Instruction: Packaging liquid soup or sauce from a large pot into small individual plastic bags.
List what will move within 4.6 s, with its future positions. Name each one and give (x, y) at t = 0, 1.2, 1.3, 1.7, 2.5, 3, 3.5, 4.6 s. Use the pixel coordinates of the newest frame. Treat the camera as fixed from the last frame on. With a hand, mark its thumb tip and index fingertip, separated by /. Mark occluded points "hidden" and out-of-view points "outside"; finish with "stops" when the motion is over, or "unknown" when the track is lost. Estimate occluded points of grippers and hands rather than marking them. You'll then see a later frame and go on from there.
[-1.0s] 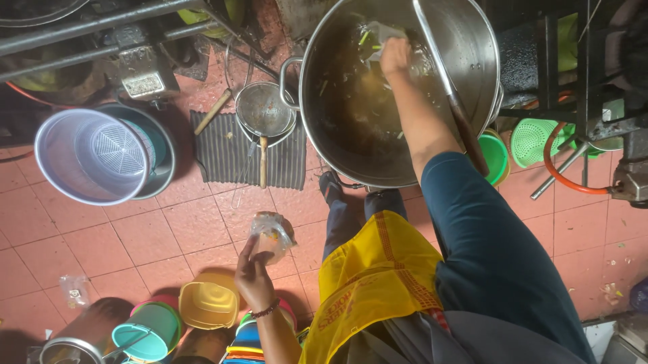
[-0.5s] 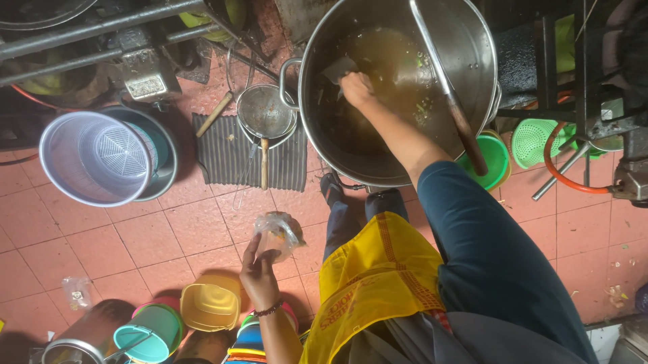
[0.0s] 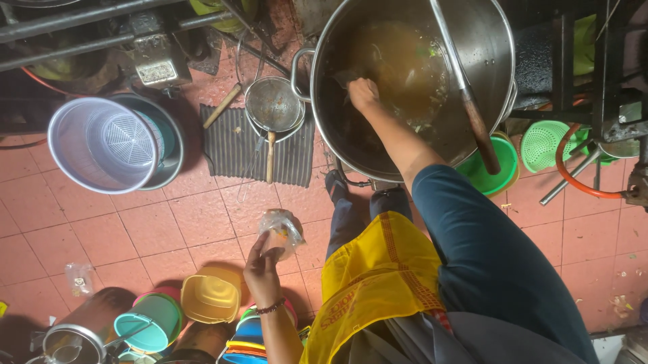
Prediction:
small clear plastic soup bag: (280, 233) (323, 164) (335, 156) (379, 154) (372, 154) (367, 153) (371, 173) (424, 270)
translucent plastic measuring cup: (346, 79) (385, 113) (392, 125) (407, 141) (456, 130) (423, 150) (439, 144) (436, 154)
left hand: (272, 253)/(265, 234) (313, 170)/(307, 142) (324, 154)/(319, 127) (378, 144)/(380, 114) (406, 144)/(413, 124) (351, 156)/(349, 123) (351, 173)/(359, 140) (433, 266)/(448, 266)
right hand: (353, 87)/(350, 89) (420, 129)/(416, 129) (434, 139)/(429, 139) (440, 167)/(441, 163) (426, 172)/(427, 168) (447, 178)/(447, 177) (447, 176)/(450, 175) (448, 274)/(441, 262)

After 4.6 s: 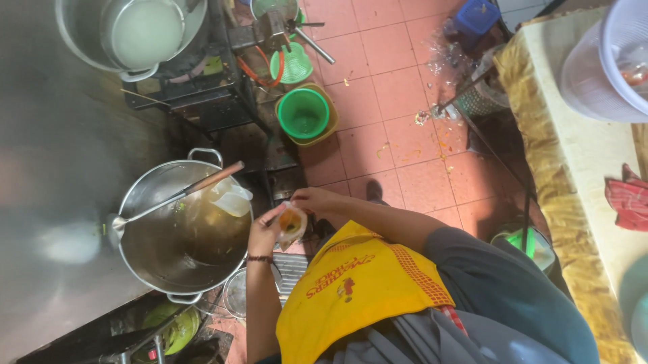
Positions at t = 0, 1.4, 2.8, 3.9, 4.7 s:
small clear plastic soup bag: (290, 223) (607, 135) outside outside outside
left hand: (282, 220)/(285, 207) (612, 111)/(619, 112) outside outside outside
right hand: (292, 205)/(290, 207) (634, 136)/(642, 135) outside outside outside

